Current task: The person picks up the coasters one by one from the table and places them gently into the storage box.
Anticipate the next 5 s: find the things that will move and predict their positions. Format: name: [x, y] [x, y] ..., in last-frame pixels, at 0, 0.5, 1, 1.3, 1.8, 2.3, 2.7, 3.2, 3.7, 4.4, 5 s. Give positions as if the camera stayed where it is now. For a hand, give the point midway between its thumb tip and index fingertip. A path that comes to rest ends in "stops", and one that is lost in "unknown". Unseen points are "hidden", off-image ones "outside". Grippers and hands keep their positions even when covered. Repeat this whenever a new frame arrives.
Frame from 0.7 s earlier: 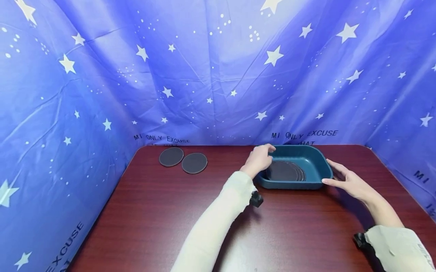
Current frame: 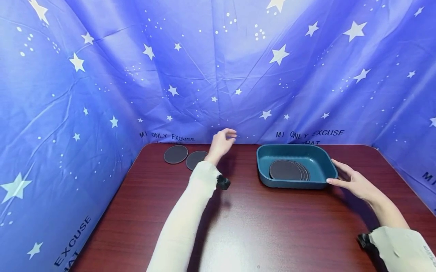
round dark gray coaster: [198, 160] [198, 160] [198, 160] [199, 161] [209, 161] [210, 162] [212, 162] [212, 159] [222, 152] [260, 151] [281, 166]
left hand: [238, 136] [197, 144] [188, 153] [190, 156] [200, 157] [207, 160] [211, 160] [208, 157] [216, 150] [254, 146] [277, 155]

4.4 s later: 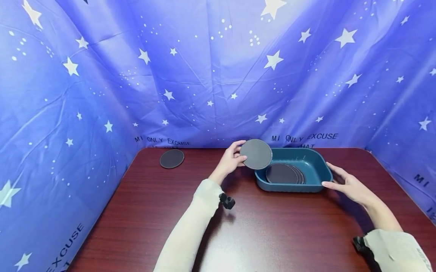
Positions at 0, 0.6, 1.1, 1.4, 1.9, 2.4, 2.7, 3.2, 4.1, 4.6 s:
round dark gray coaster: [255, 154] [277, 169] [280, 172] stops
left hand: [250, 149] [273, 158] [276, 165] [276, 165] [265, 152] [226, 143] [202, 143] [174, 143] [167, 158] [170, 157]

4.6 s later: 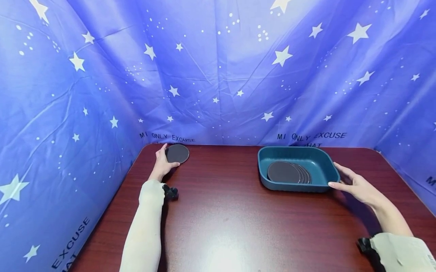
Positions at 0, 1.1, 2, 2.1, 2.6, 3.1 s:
round dark gray coaster: [177, 154] [200, 142] [261, 153] [266, 155] [278, 163] [280, 167]
left hand: [174, 154] [192, 141] [254, 146] [259, 148] [275, 155] [278, 157]

